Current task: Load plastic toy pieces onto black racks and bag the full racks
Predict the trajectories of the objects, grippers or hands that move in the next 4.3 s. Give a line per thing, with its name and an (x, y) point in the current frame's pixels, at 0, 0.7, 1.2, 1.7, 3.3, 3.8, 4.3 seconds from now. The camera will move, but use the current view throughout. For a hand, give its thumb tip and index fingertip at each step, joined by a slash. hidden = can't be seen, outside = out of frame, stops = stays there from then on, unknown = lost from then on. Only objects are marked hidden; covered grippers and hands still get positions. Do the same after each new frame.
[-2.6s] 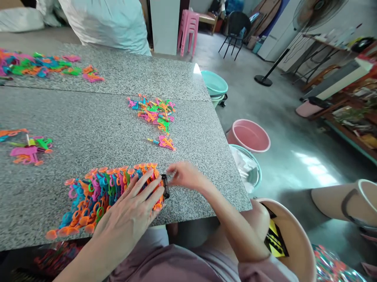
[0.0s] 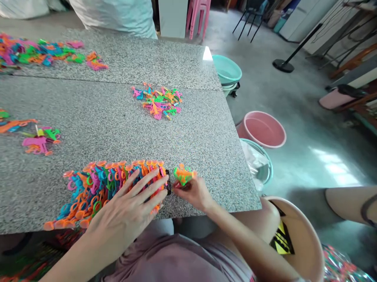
clear plastic bag: hidden hidden hidden hidden hidden (253, 158) (265, 172)
green toy gun: (184, 175) (164, 192) (164, 192) (164, 192) (164, 192) hidden hidden
pink toy gun: (157, 112) (157, 112) (170, 119) (167, 178) (171, 184) hidden hidden
left hand: (160, 203)/(167, 191) (162, 199)/(167, 186) (156, 203)/(168, 188) (158, 208)/(168, 191) (153, 212)/(176, 209) unknown
right hand: (174, 187)/(174, 187) (172, 177)/(169, 172) (174, 133)/(171, 131) (165, 172)/(163, 173) (171, 179)/(170, 178) (251, 168)/(253, 163) (264, 175)/(265, 183)

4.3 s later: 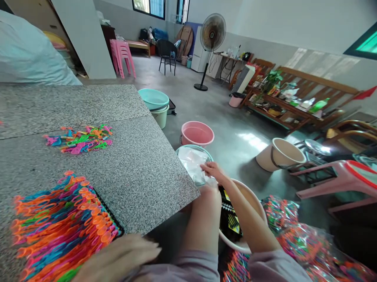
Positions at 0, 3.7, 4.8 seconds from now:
black rack full of colorful toys: (62, 231) outside outside
clear plastic bag: (196, 166) (91, 220) outside
left hand: (169, 256)/(173, 242) outside outside
right hand: (195, 169)/(200, 175) (133, 254)/(134, 263) outside

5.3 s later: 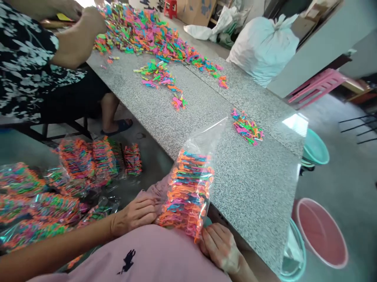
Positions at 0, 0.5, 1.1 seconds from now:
black rack full of colorful toys: (187, 194) (118, 185) outside
clear plastic bag: (191, 179) (130, 185) outside
left hand: (160, 215)/(159, 217) (90, 147)/(89, 152) outside
right hand: (201, 234)/(199, 240) (142, 141)/(164, 160) (115, 174)/(126, 174)

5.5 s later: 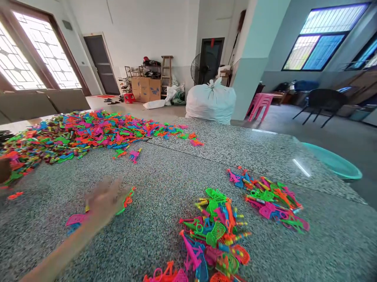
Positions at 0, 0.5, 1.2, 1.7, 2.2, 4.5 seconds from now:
heap of colorful toy guns: (212, 239) (212, 239) (212, 237) (226, 261) (234, 270) (201, 204)
small bunch of colorful toy guns: (271, 198) (271, 198) (267, 194) (289, 244) hidden hidden
pink toy gun with yellow tip: (135, 155) (138, 155) (127, 182) (127, 182) (127, 182) hidden

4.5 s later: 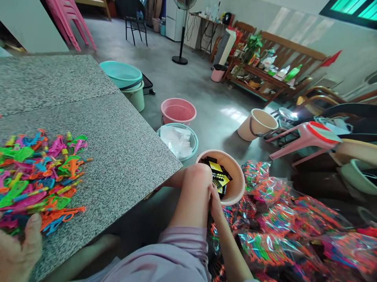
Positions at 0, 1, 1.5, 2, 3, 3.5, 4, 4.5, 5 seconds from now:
black slotted rack: hidden hidden hidden (147, 176) (31, 251) (34, 248) stops
right hand: (209, 184)/(205, 180) (201, 196)/(206, 182) (218, 178)/(215, 177) (177, 196)/(166, 187) (81, 201)/(76, 198) (95, 196)/(91, 196) (98, 195)/(95, 196) (97, 195)/(93, 199) (98, 190)/(92, 193)

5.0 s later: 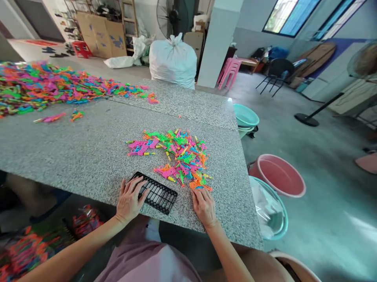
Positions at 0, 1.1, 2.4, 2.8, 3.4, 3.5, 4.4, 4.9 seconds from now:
black slotted rack: (154, 193) (157, 191) (172, 189) (164, 190) (157, 187) (159, 187) (160, 191) (161, 192)
pink and orange toy gun: (167, 172) (167, 172) (150, 185) (125, 179) stops
green and orange toy gun: hidden hidden hidden hidden (182, 177) (190, 193) (144, 169) (136, 177)
left hand: (147, 191)/(147, 183) (150, 199)/(150, 184) (170, 218)/(179, 203) (163, 219)/(171, 203) (163, 221)/(166, 196) (163, 222)/(167, 197) (156, 225)/(163, 204) (157, 227)/(163, 207)
right hand: (193, 194)/(190, 191) (184, 190)/(183, 188) (155, 192)/(158, 188) (157, 190)/(156, 180) (186, 183)/(187, 183) (194, 194)/(193, 195) (143, 177)/(143, 173) (143, 177)/(138, 171)

